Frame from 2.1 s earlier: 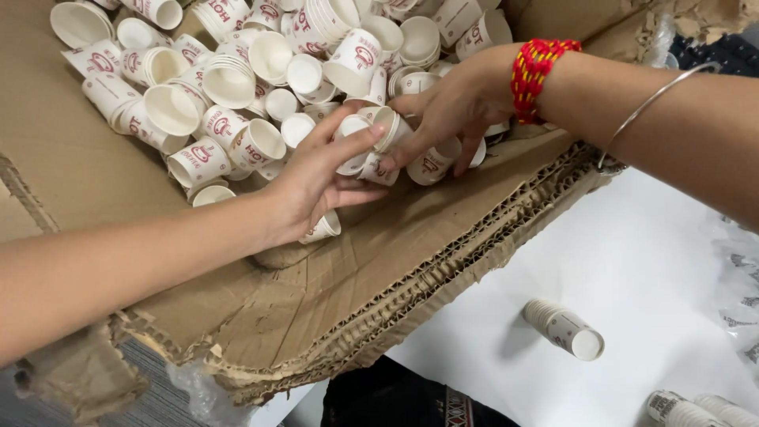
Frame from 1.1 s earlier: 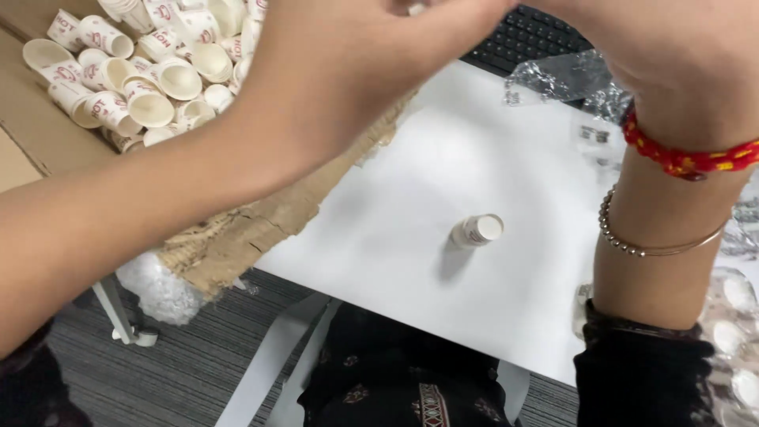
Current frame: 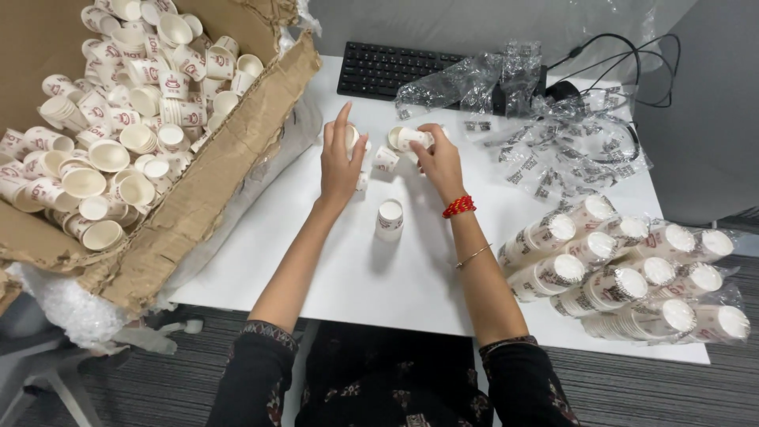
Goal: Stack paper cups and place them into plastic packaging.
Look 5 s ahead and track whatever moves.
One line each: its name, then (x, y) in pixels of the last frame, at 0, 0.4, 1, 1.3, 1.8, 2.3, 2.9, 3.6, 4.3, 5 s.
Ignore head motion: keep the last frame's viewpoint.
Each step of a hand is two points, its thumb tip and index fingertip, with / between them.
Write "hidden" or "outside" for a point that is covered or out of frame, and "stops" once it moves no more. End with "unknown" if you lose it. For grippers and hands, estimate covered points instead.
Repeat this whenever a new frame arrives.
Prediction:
white paper cup with red print: (353, 139) (350, 137) (335, 126) (357, 128) (405, 169) (384, 189) hidden hidden hidden hidden
white paper cup with red print: (361, 181) (361, 181) (361, 181) (361, 181) (361, 181) (350, 173) (375, 157) (394, 202) hidden hidden
white paper cup with red print: hidden (370, 172) (370, 172) (370, 172) (370, 172) (370, 172) (373, 175) (376, 178) (381, 153) (382, 193)
white paper cup with red print: hidden hidden (383, 111) (379, 115) (371, 122) stops
left hand: (365, 136)/(348, 103) (360, 137)/(340, 123) (318, 128)/(328, 121) (342, 131)/(352, 137) (362, 144)/(356, 143) (350, 190)/(350, 153) (382, 159)/(383, 140) (379, 196)/(378, 164) (395, 170)/(384, 138) (373, 150)/(357, 137)
right hand: (413, 141)/(418, 130) (391, 130)/(393, 122) (378, 115)/(389, 100) (365, 133)/(372, 100) (396, 174)/(397, 156) (395, 196)/(382, 176) (383, 167)/(365, 122) (402, 197)/(385, 177) (376, 163)/(377, 121) (390, 194)/(378, 177)

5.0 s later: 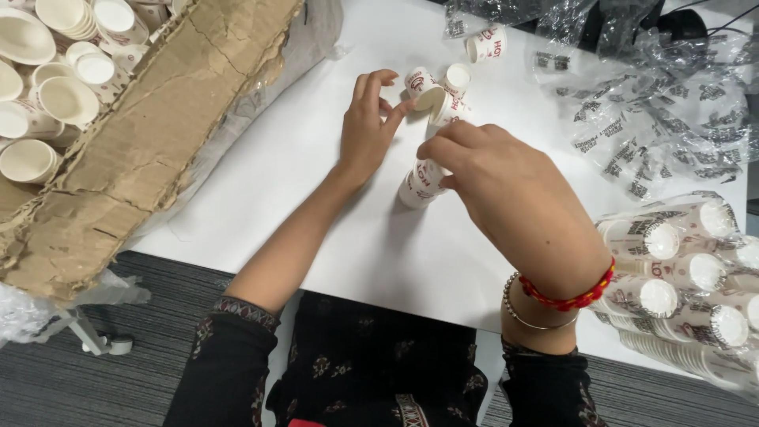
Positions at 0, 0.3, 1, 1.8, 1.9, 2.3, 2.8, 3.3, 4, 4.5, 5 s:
white paper cup with red print: (423, 88) (423, 88) (395, 55) (395, 56) (393, 57) (401, 62) (395, 70) (404, 113) (386, 100) (390, 111) (388, 98)
white paper cup with red print: hidden hidden (462, 98) (468, 70) (470, 66) (484, 54) (470, 71) (463, 76) (441, 164) hidden hidden
white paper cup with red print: hidden hidden hidden hidden hidden hidden hidden hidden (433, 55) (444, 92) (449, 157)
left hand: (416, 99)/(396, 76) (418, 77)/(401, 60) (427, 82)/(418, 65) (408, 61)/(407, 53) (398, 53)/(408, 51) (405, 63)/(404, 45) (416, 78)/(399, 43) (431, 84)/(443, 95) (401, 62)/(415, 59) (413, 89)/(421, 92) (396, 56)/(420, 71)
right hand: (441, 181)/(429, 154) (443, 132)/(439, 88) (457, 105)/(474, 76) (465, 83)/(467, 39) (469, 80)/(471, 33) (485, 69)/(502, 7) (483, 80)/(498, 35) (476, 79)/(496, 40) (449, 172)/(423, 101) (433, 128)/(451, 56) (452, 171)/(451, 132)

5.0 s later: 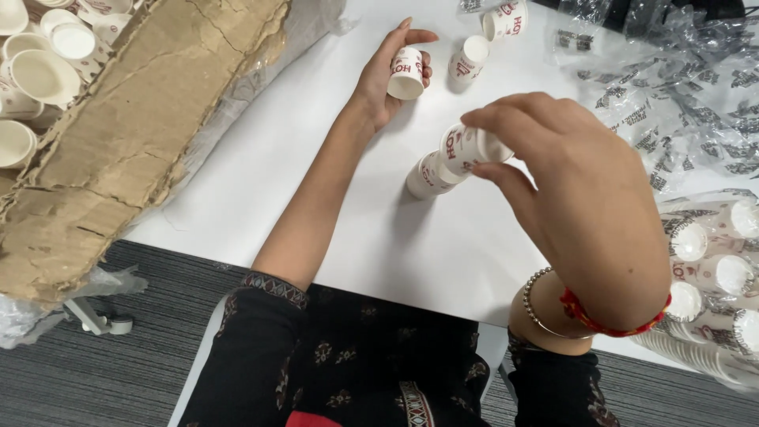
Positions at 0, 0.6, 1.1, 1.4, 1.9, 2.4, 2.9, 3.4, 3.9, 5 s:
tall stack of paper cups: (434, 174) (434, 174) (434, 174) (445, 149) (451, 157) (450, 161) (459, 151) (455, 158) (442, 164) (440, 138)
white paper cup with red print: (406, 74) (446, 131) hidden hidden hidden hidden hidden hidden hidden hidden
white paper cup with red print: (468, 59) (468, 59) (467, 47) (516, 43) (461, 140) hidden hidden hidden hidden hidden
white paper cup with red print: (504, 20) (504, 20) (504, 20) (504, 20) (504, 20) (490, 20) (477, 55) (458, 157) hidden hidden
left hand: (408, 21)/(434, 39) (476, 121)/(472, 88) (456, 194)/(467, 118) (473, 170)/(463, 147) (476, 181)/(463, 148) (479, 180)/(465, 150) (482, 174)/(476, 141) (483, 181)/(479, 126) (447, 177)/(435, 107) (109, 114)/(122, 67)
right hand: (475, 161)/(477, 115) (504, 87)/outside (453, 62)/(465, 23) (491, 62)/(503, 19) (453, 134)/(453, 62) (472, 43)/outside (503, 14)/(471, 29) (463, 125)/(452, 133) (459, 118)/(462, 88) (408, 287)/(402, 276)

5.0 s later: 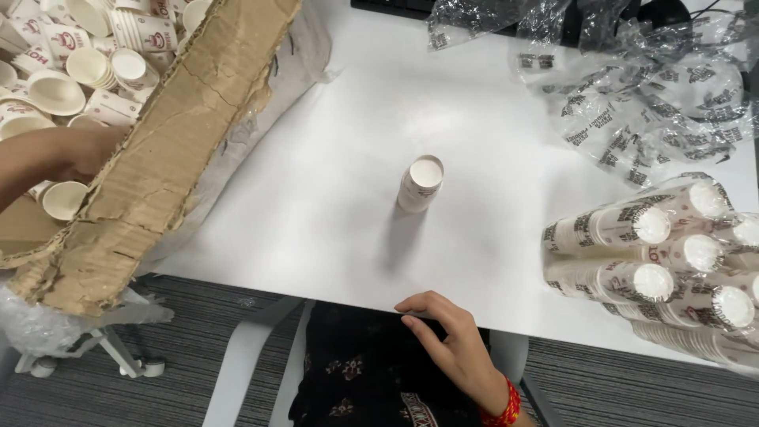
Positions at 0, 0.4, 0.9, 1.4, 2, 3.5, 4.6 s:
short stack of paper cups: hidden hidden hidden hidden (381, 283) (380, 248) (417, 228)
left hand: (134, 190)/(144, 149) (118, 195)/(120, 174) (135, 142)/(139, 131) unknown
right hand: (406, 320)/(400, 311) (405, 319)/(398, 312) (405, 310)/(396, 304) (406, 311)/(397, 305) (418, 275)/(408, 240) (389, 277)/(408, 232) (445, 282)/(433, 241)

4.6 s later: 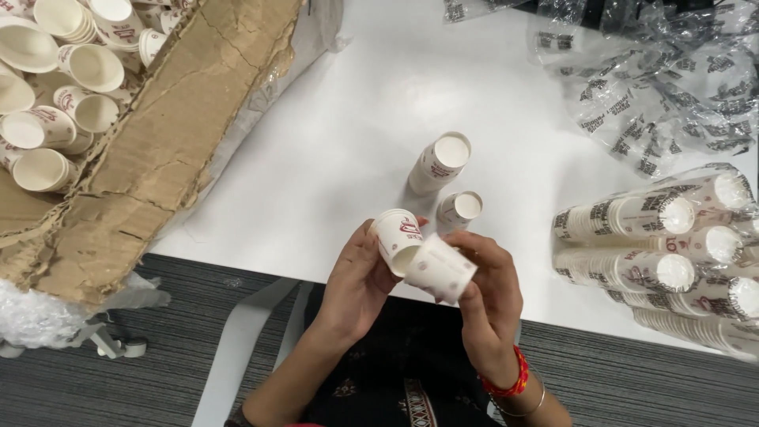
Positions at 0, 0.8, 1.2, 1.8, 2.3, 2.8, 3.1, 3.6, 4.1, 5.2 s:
tall stack of paper cups: (438, 165) (438, 165) (438, 165) (438, 165) (438, 165) (438, 165) (438, 165) (447, 162) (443, 163) (453, 156)
short stack of paper cups: (458, 211) (458, 211) (458, 211) (458, 211) (458, 211) (458, 211) (458, 211) (457, 221) outside hidden
white paper cup with red print: (440, 269) (471, 151) hidden hidden hidden hidden hidden hidden hidden hidden
white paper cup with red print: (398, 238) (372, 232) (392, 234) (467, 160) hidden hidden hidden hidden hidden hidden
white paper cup with red print: hidden hidden hidden (343, 221) (370, 200) (476, 221) (447, 161) hidden hidden hidden
left hand: (369, 228)/(407, 224) (345, 247)/(370, 238) (363, 255)/(382, 253) (308, 226)/(337, 225) (342, 221)/(364, 212) (440, 233)/(453, 213) (449, 217)/(397, 127) (471, 190)/(456, 118) (466, 177)/(452, 121) (455, 119)/(471, 140)
right hand: (468, 280)/(455, 238) (462, 164)/(481, 129) (403, 242)/(429, 189) (454, 181)/(470, 136) (462, 182)/(489, 133) (459, 237)/(505, 176) (441, 170)/(461, 108) (448, 231)/(466, 187) (394, 58)/outside (480, 137)/(486, 90)

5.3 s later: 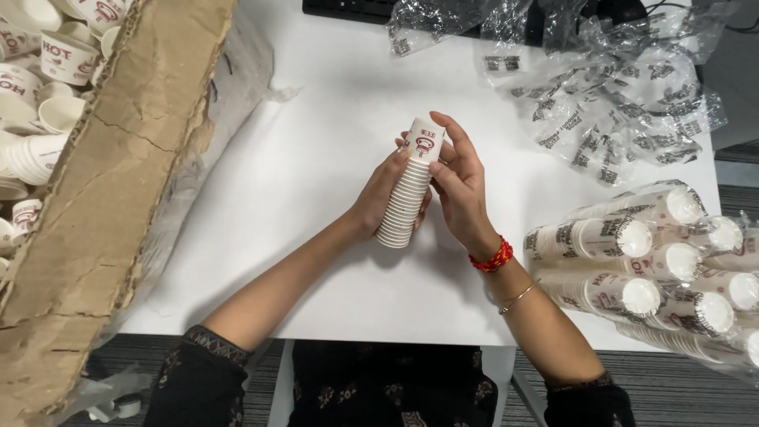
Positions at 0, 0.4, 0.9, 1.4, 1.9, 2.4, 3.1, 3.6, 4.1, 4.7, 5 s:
tall stack of paper cups: (410, 183) (406, 185) (404, 185) (403, 182) (398, 181) stops
left hand: (404, 146)/(427, 163) (399, 146)/(424, 170) (396, 145)/(425, 173) (392, 143)/(424, 172) (388, 143)/(422, 174) (385, 143)/(421, 178) stops
right hand: (431, 165)/(436, 111) (424, 169)/(432, 112) (422, 173)/(435, 109) (420, 177)/(434, 105) (413, 179)/(432, 109) (412, 187)/(430, 109) (407, 190)/(430, 106) (406, 194)/(431, 105) (407, 194)/(431, 104) (400, 199)/(431, 105) (399, 202)/(432, 104)

